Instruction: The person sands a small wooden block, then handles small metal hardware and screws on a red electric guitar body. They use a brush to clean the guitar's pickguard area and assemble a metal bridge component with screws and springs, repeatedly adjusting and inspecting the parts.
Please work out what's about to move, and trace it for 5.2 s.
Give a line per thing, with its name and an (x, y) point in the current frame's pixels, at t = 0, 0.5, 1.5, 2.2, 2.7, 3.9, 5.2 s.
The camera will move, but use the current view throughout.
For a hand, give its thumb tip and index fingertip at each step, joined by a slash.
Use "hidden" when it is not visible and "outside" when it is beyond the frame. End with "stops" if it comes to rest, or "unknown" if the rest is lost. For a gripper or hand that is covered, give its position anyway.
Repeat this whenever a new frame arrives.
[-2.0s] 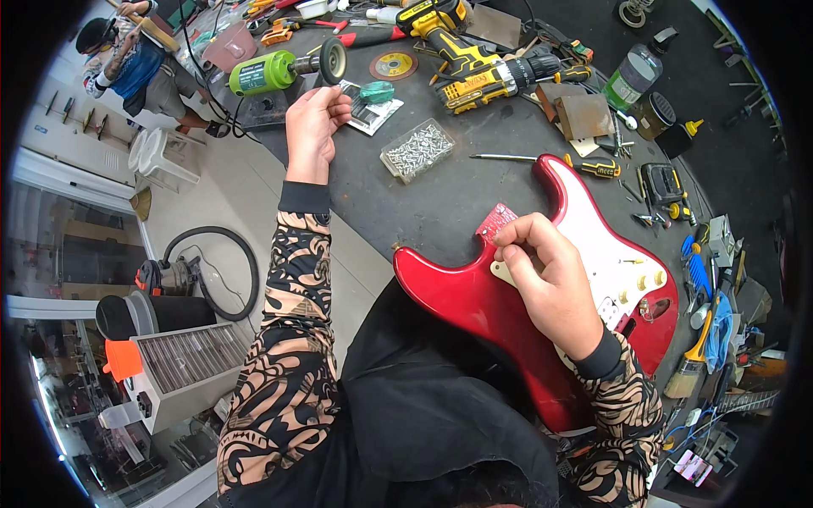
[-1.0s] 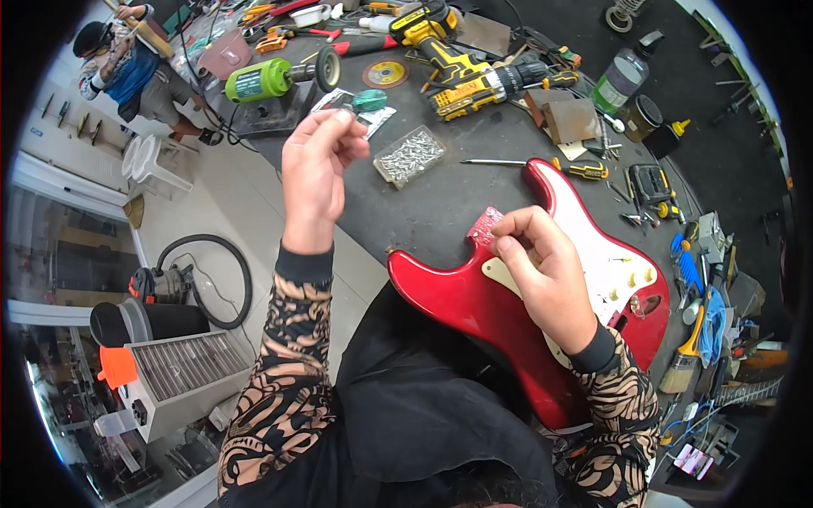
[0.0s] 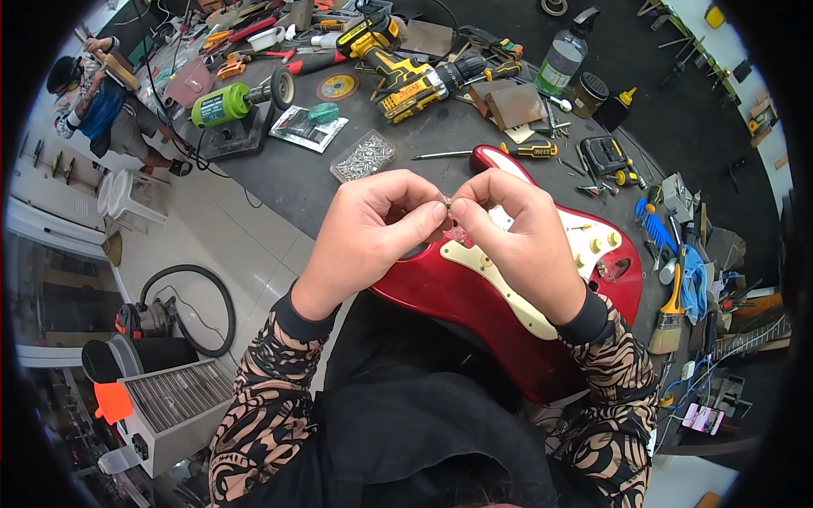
small metal nut: (448, 202) (309, 112) (280, 115) hidden hidden hidden hidden
left hand: (439, 208)/(442, 209) (306, 113)/(312, 117) (275, 119)/(280, 121) (315, 160)/(310, 161) (231, 128)/(221, 134) (228, 132)/(221, 137) (401, 116)/(396, 124)
right hand: (460, 205)/(458, 207) (450, 227)/(447, 220) (445, 241)/(441, 234) (489, 203)/(484, 216) (554, 220)/(556, 233) (606, 228)/(601, 221) (655, 240)/(644, 230)

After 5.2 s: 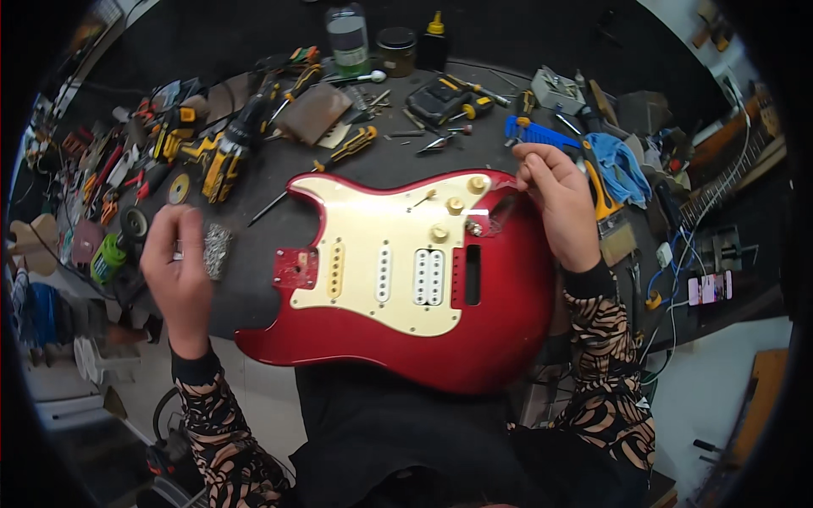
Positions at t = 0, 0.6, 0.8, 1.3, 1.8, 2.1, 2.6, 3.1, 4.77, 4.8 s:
yellow-handled paintbrush: (606, 206) (606, 206) (606, 206) (606, 206) (606, 206) (606, 206) (606, 206) (597, 203) (256, 159) (290, 168)
wired metal output jack socket: (474, 229) (474, 229) (474, 229) (474, 229) (474, 229) (474, 229) (474, 229) (474, 229) (520, 179) (523, 175)
left hand: (193, 214)/(196, 221) (442, 164)/(436, 160) (424, 130)/(406, 139) (306, 113)/(299, 111) (323, 135)/(321, 131) (264, 190)/(278, 173) (230, 232)/(235, 217) (231, 267)/(235, 251) (294, 181)/(300, 150) (336, 193)/(345, 160)
right hand: (535, 157)/(517, 153) (548, 189)/(540, 178) (554, 189)/(549, 184) (546, 199)/(545, 194) (550, 192)/(547, 183) (568, 208)/(564, 202) (574, 298)/(572, 289) (608, 214)/(631, 201) (519, 182)/(508, 164) (524, 179)/(512, 162)

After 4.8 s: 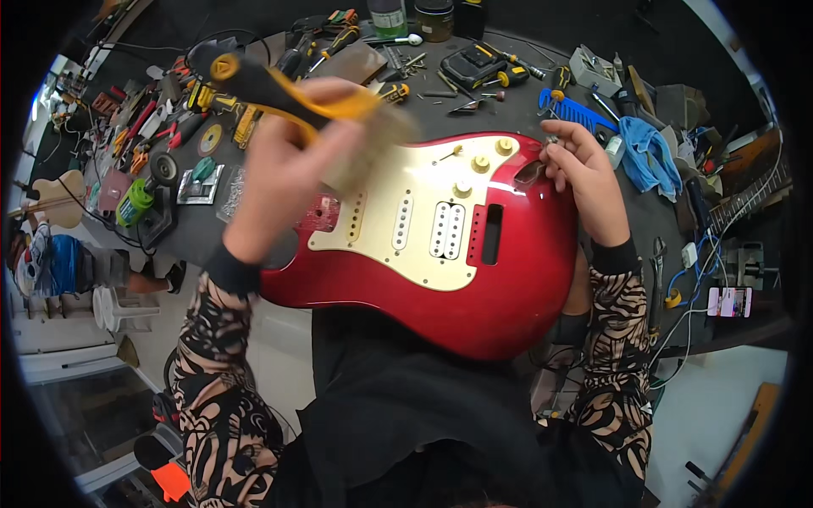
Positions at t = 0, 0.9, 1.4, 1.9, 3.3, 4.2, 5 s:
yellow-handled paintbrush: (318, 112) (611, 315) (189, 261) (340, 239) (409, 40) stops
chrome oval jack plate: (465, 107) (465, 107) (465, 107) (465, 107) (476, 103) (510, 163) (516, 163)
wired metal output jack socket: (550, 142) (541, 156) (553, 156) (564, 160) (531, 196) (529, 170) (533, 167)
left hand: (361, 137)/(372, 108) (580, 330)/(605, 305) (217, 264)/(203, 247) (347, 261)/(346, 242) (461, 112)/(459, 106) (511, 188)/(513, 144) (517, 158)/(515, 157)
right hand: (551, 147)/(540, 130) (552, 149)/(544, 141) (560, 149)/(554, 143) (558, 157)/(552, 148) (534, 214)/(531, 193) (529, 182)/(532, 155) (534, 187)/(534, 152)

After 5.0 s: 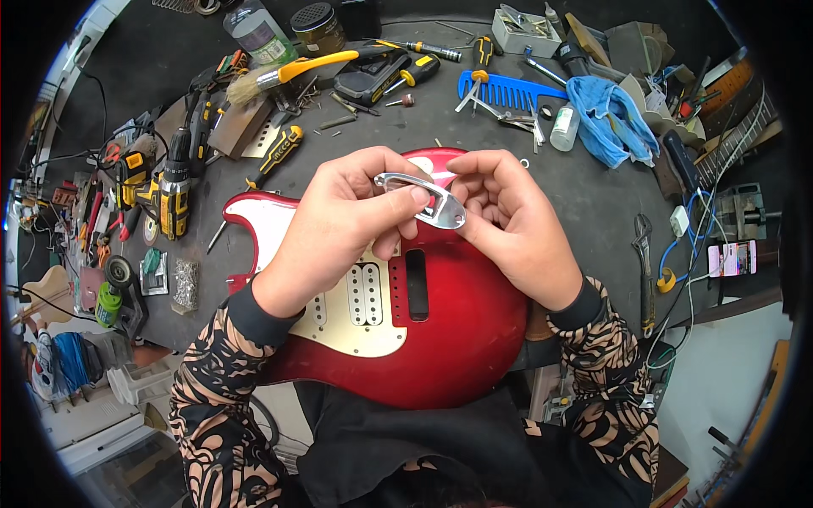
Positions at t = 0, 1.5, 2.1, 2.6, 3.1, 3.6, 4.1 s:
wired metal output jack socket: (450, 193) (436, 195) (430, 189) (462, 201) (457, 201) (453, 201) (454, 208)
small metal nut: (525, 163) (525, 163) (525, 163) (525, 163) (525, 163) (525, 164) (464, 206)
left hand: (421, 192)/(424, 186) (409, 156)/(436, 172) (405, 153)/(428, 169) (421, 170)/(442, 177) (402, 155)/(424, 169) stops
right hand: (458, 215)/(451, 169) (480, 195)/(459, 184) (475, 200)/(460, 179) (475, 196)/(471, 182) (542, 149)/(541, 138) (533, 169)/(538, 161) (475, 213)/(466, 195)

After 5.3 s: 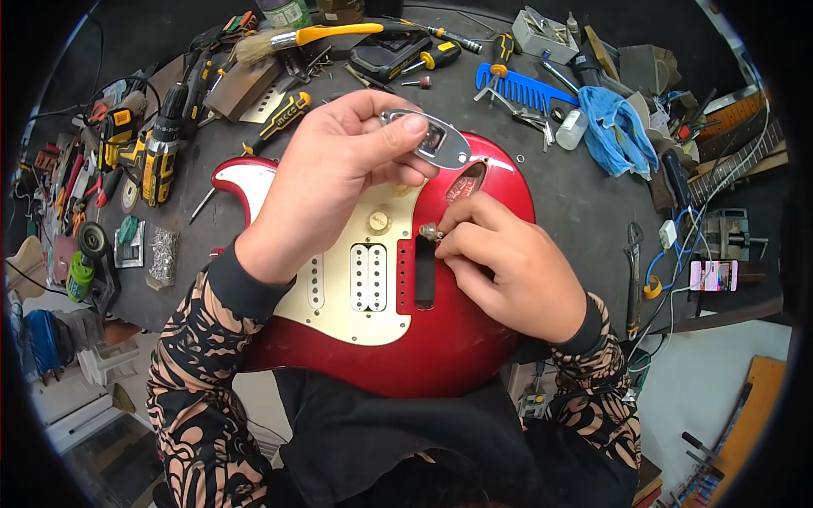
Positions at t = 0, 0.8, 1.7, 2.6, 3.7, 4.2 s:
chrome oval jack plate: (432, 138) (452, 182) (456, 201) (451, 192) (462, 213) (465, 178)
wired metal output jack socket: (431, 232) (456, 184) (463, 204) (468, 199) hidden hidden
left hand: (420, 116)/(423, 118) (442, 156)/(428, 169) (462, 185)/(445, 182) (463, 178)/(449, 177) (475, 171)/(476, 191) (479, 194)/(485, 163)
right hand: (461, 261)/(457, 252) (498, 214)/(490, 208) (505, 201)/(494, 194) (495, 202)/(489, 191) (488, 210)/(482, 198) (490, 202)/(484, 185)

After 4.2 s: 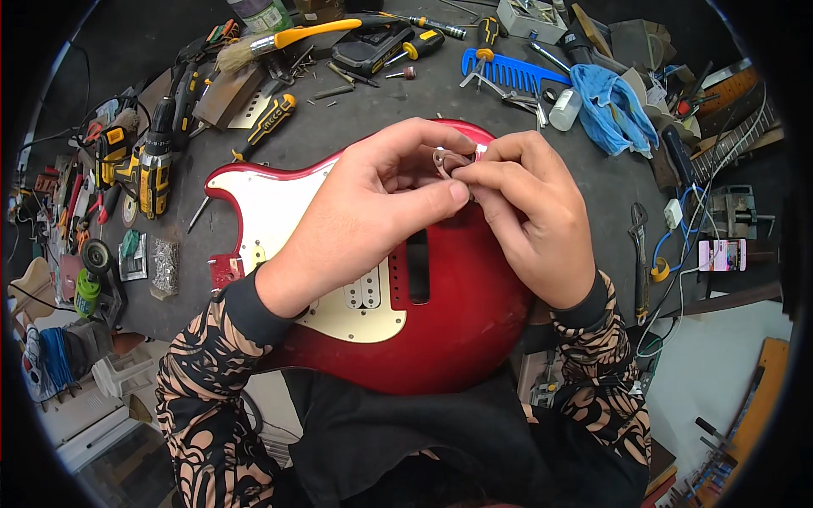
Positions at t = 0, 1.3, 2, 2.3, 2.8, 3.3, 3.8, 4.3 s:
chrome oval jack plate: (450, 168) (444, 179) (450, 184) (453, 185) (452, 184) (453, 176) stops
left hand: (464, 182)/(471, 150) (464, 212)/(466, 162) stops
right hand: (480, 190)/(471, 173) (484, 185)/(480, 171) (482, 199)/(478, 180) (482, 198)/(475, 184) (488, 205)/(473, 188) (480, 185)/(479, 174) (480, 195)/(479, 186) (480, 197)/(473, 180)

